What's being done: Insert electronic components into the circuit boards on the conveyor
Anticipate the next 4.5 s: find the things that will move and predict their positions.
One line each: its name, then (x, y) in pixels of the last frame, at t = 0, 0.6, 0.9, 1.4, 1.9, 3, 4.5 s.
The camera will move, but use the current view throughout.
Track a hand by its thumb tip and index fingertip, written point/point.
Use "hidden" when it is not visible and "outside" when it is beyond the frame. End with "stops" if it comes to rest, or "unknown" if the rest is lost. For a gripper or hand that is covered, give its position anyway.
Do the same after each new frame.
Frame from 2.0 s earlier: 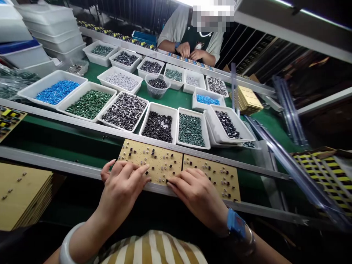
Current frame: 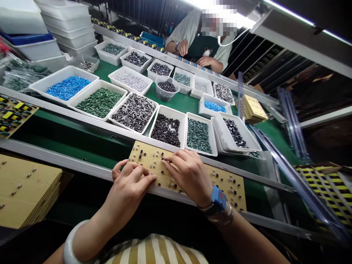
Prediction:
left hand: (152, 179)/(156, 178) (152, 179)/(157, 177) (153, 179)/(157, 177) (150, 177)/(155, 176) (152, 180)/(156, 179) (130, 163)/(134, 161) (127, 171)/(133, 170)
right hand: (164, 162)/(165, 163) (159, 168)/(161, 167) (163, 157)/(164, 156) (163, 159)/(162, 153) (167, 161)/(164, 157) (140, 150)/(143, 150) (138, 159)/(139, 156)

